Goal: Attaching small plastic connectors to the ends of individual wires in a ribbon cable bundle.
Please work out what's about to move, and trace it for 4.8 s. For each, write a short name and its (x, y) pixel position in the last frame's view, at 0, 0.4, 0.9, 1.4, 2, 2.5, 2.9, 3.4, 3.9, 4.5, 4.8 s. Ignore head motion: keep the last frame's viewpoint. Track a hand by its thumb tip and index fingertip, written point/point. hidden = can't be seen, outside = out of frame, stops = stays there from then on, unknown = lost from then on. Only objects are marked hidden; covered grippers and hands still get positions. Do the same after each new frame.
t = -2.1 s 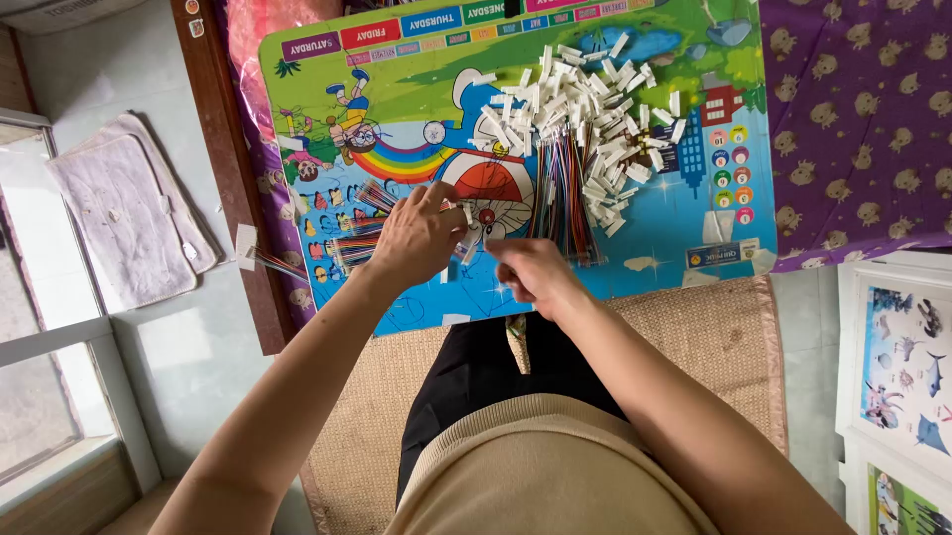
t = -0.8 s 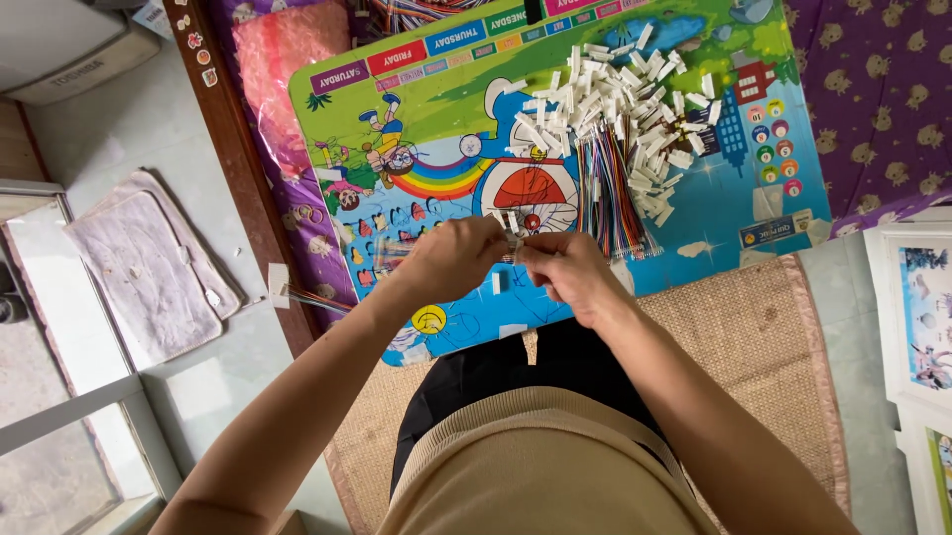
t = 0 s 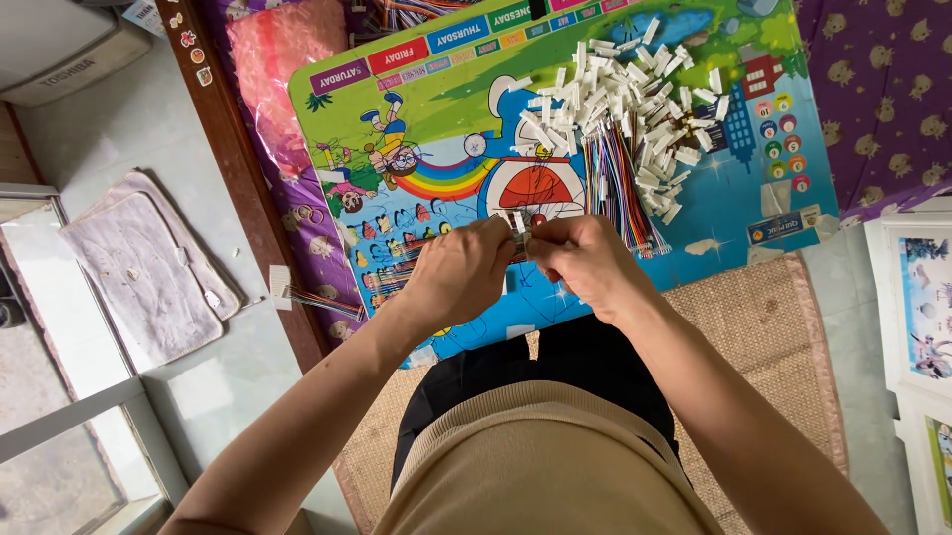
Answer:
multicolored ribbon cable: hidden (594, 204) (585, 205) (560, 208) (609, 229) (590, 215) (571, 239) (577, 330) (568, 334) (572, 341) (563, 344)
left hand: (507, 244)/(500, 258) (516, 230)/(517, 211) (578, 253)/(567, 265) (609, 269)/(609, 274) (530, 189)/(556, 192) (616, 255)/(624, 267) (573, 193)/(585, 204) (644, 283)/(626, 309) (643, 292)/(635, 318) (636, 295)/(631, 317) (623, 298)/(622, 310)
right hand: (527, 247)/(521, 258) (589, 257)/(610, 253) (585, 252)/(581, 259) (586, 274)/(579, 279) (648, 274)/(635, 294) (605, 286)/(612, 307) (610, 305)/(615, 327) (624, 241)/(609, 252) (626, 248)/(617, 264) (618, 250)/(634, 291) (611, 251)/(620, 300)

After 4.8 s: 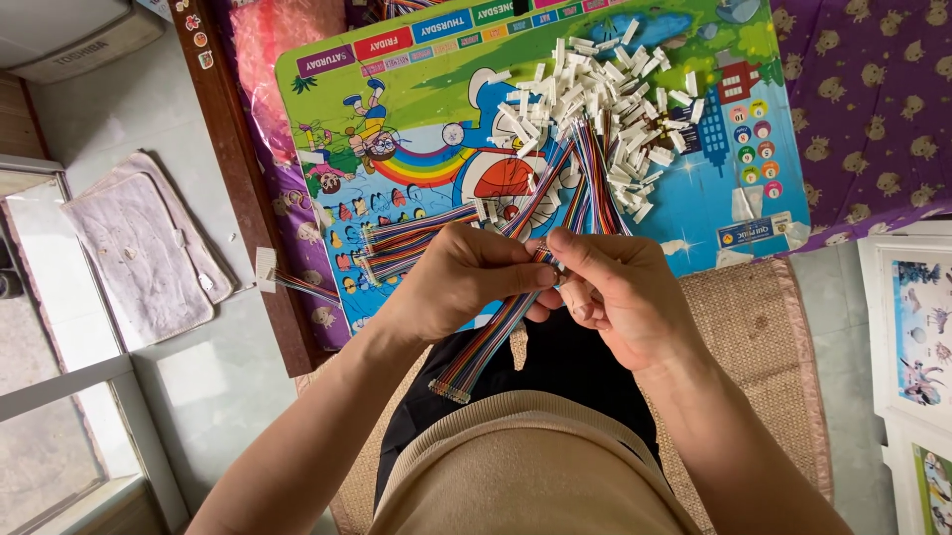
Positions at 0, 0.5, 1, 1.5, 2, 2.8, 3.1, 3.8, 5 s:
multicolored ribbon cable: (500, 322) (484, 325) (485, 297) (492, 325) (479, 318) (470, 327) (470, 327) (462, 318) (453, 318)
handful of white plastic connectors: (583, 308) (579, 312) (595, 286) (583, 311) (589, 301) (606, 316) (606, 317) (600, 304) (588, 290)
left hand: (558, 279)/(558, 292) (552, 281)/(553, 292) (528, 256)/(535, 267) (544, 293)/(547, 301) (540, 307)/(545, 312) (535, 318)/(535, 325) (536, 317)/(533, 325) (529, 318)/(528, 321) (526, 313)/(521, 325)
right hand: (554, 235)/(561, 284) (560, 236)/(561, 291) (590, 250)/(549, 231) (552, 277)/(533, 255) (545, 300)/(533, 269) (563, 300)/(544, 273) (562, 300)/(542, 276) (551, 295)/(538, 279) (536, 302)/(531, 292)

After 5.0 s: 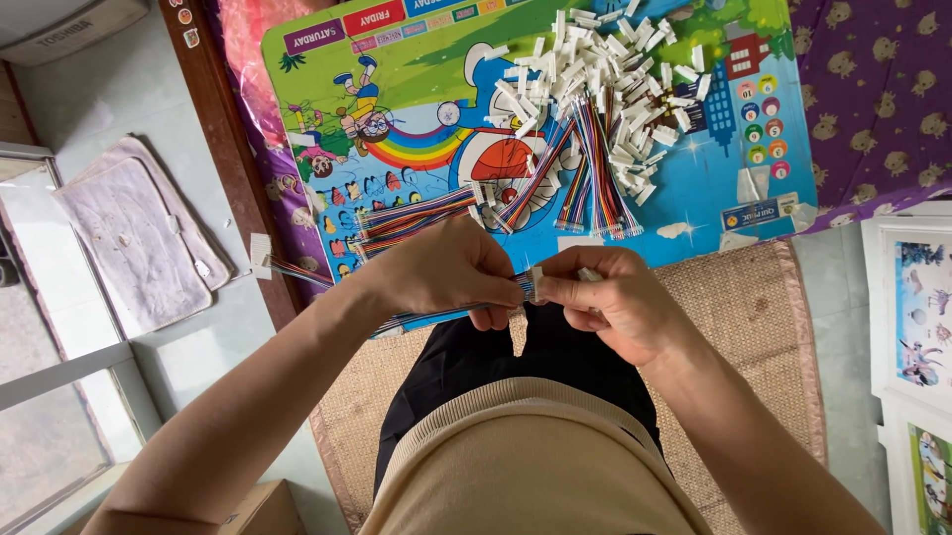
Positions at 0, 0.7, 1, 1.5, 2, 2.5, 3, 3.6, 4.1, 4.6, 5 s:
multicolored ribbon cable: (448, 309) (455, 312) (463, 302) (456, 312) (421, 238) (418, 225) stops
multicolored ribbon cable: hidden hidden hidden hidden (605, 175) (597, 165) (586, 173) (530, 222) (530, 291) (515, 310) (496, 290)
handful of white plastic connectors: (589, 276) (580, 289) (587, 275) (588, 275) hidden hidden hidden hidden hidden (574, 272) (570, 267)
small white plastic connector: (537, 284) (530, 294) (536, 274) (534, 277) (478, 203) (464, 172) stops
left hand: (525, 301)/(520, 312) (515, 303)/(513, 325) (530, 281)/(516, 310) (513, 281)/(516, 309) (469, 225)/(474, 232) (539, 237)/(538, 230) (579, 217)/(574, 224) (535, 186)/(547, 195) (576, 242)/(578, 247) (565, 261)/(556, 274) (556, 254)/(556, 263)
right hand: (536, 289)/(531, 279) (523, 293)/(523, 283) (534, 277)/(533, 263) (533, 282)/(530, 266) (593, 230)/(601, 237) (595, 214)/(604, 224) (566, 254)/(577, 283) (554, 311)/(566, 329) (568, 210)/(561, 230) (563, 226)/(556, 233) (561, 219)/(559, 221)

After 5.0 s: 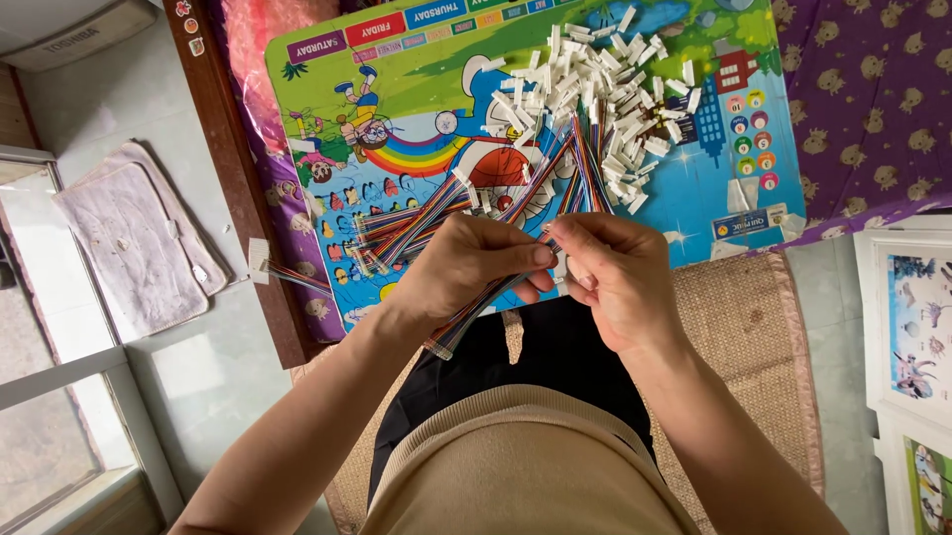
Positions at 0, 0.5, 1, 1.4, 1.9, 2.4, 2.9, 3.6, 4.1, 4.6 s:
multicolored ribbon cable: (491, 294) (478, 297) (473, 306) (471, 300) (479, 298) (460, 309) stops
handful of white plastic connectors: (564, 273) (582, 283) (587, 291) (589, 293) (587, 311) (597, 310) (598, 313) (602, 320) (602, 280) (590, 289)
left hand: (550, 259)/(550, 269) (542, 258)/(545, 257) (539, 275)/(542, 278) (529, 275)/(533, 279) (537, 277)/(544, 280) (530, 306)/(531, 304) (528, 302)/(530, 306) (526, 308)/(535, 310) (532, 302)/(534, 306) (530, 303)/(527, 315)
right hand: (555, 226)/(554, 228) (564, 256)/(545, 232) (553, 259)/(543, 246) (561, 267)/(545, 242) (549, 278)/(543, 277) (561, 284)/(543, 268) (562, 289)/(542, 271) (562, 296)/(542, 281) (547, 289)/(543, 277) (541, 293)/(539, 285)

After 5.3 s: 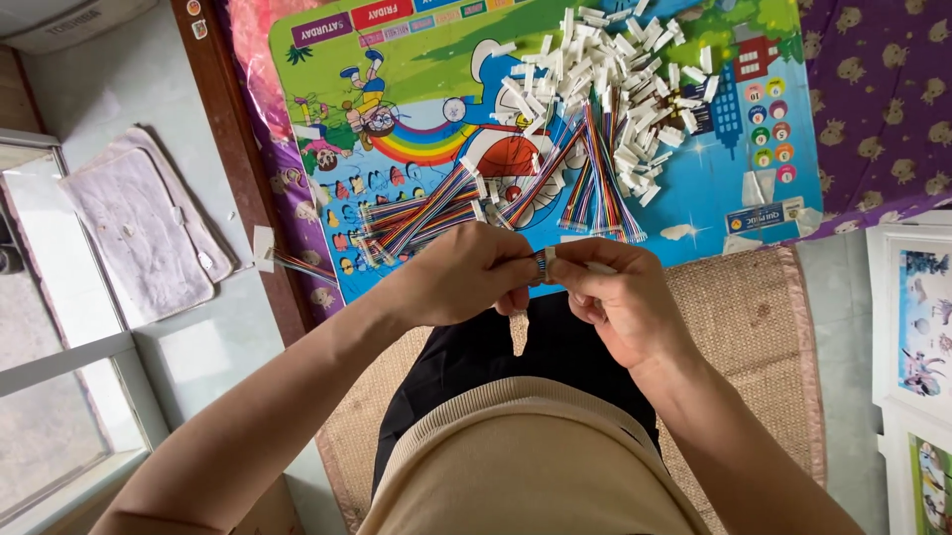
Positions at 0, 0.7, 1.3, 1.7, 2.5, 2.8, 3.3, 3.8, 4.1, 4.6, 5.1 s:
multicolored ribbon cable: (461, 282) (460, 260) (430, 234) (431, 230) hidden hidden hidden hidden hidden hidden hidden
multicolored ribbon cable: (544, 174) (544, 174) (544, 174) (551, 167) (544, 161) (523, 164) (505, 217) (525, 293) (518, 294) (506, 303) (502, 303)
handful of white plastic connectors: (598, 270) (599, 293) hidden hidden hidden hidden hidden hidden (577, 266) (582, 277) (590, 286)
small white plastic connector: (549, 265) (555, 255) (500, 213) hidden hidden hidden hidden hidden hidden hidden hidden
left hand: (537, 270)/(533, 300) (545, 259)/(530, 259) (474, 220)/(473, 225) (531, 193)/(520, 199) (558, 240)/(562, 243) (556, 235)/(543, 256) (504, 134)/(520, 145) (571, 255)/(572, 260) (565, 257)/(561, 264) (558, 267)/(555, 274) (555, 270)/(548, 278)
right hand: (550, 270)/(551, 257) (562, 259)/(551, 252) (544, 231)/(541, 252) (562, 226)/(549, 221) (543, 254)/(538, 253) (544, 256)/(544, 263) (532, 300)/(537, 317) (575, 205)/(579, 243) (564, 204)/(571, 245) (554, 214)/(563, 254) (556, 215)/(571, 263)

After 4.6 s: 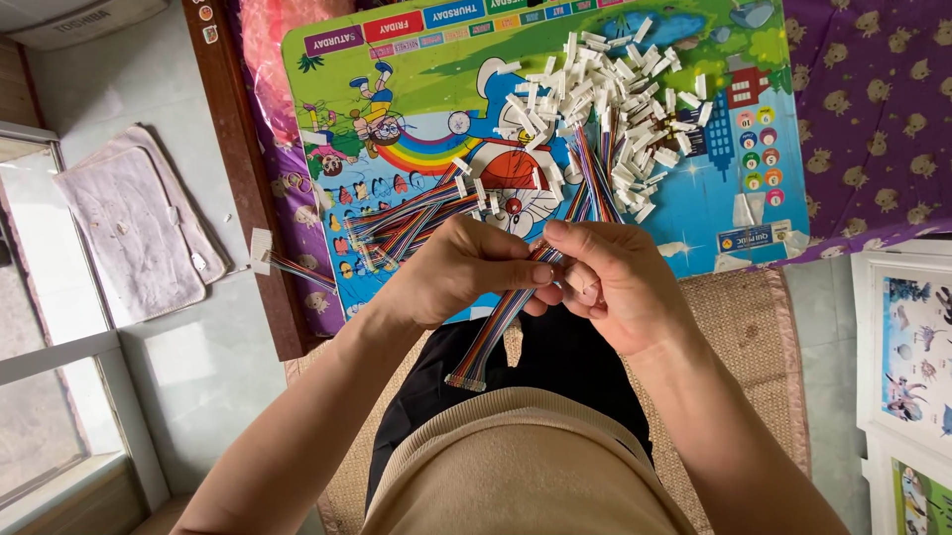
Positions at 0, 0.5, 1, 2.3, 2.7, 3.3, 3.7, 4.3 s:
multicolored ribbon cable: (504, 312) (501, 312) (490, 318) (488, 321) (485, 323) (462, 315) (464, 319) (463, 324)
handful of white plastic connectors: (577, 290) (585, 299) (573, 304) (583, 317) (603, 323) (613, 322) (614, 328) (612, 331)
small white plastic connector: hidden hidden hidden hidden (546, 282) (551, 296) (555, 303) (554, 306)
left hand: (555, 279)/(552, 286) (551, 282)/(545, 289) (549, 286)/(546, 293) (545, 299)/(550, 300) (552, 316)/(555, 319) (541, 322)/(534, 327) (538, 326)/(534, 333) (538, 331)/(535, 337)
right hand: (552, 228)/(559, 267) (554, 229)/(567, 276) (544, 237)/(553, 281) (549, 271)/(529, 257) (560, 298)/(547, 288) (569, 302)/(550, 282) (567, 308)/(548, 289) (568, 310)/(546, 292)

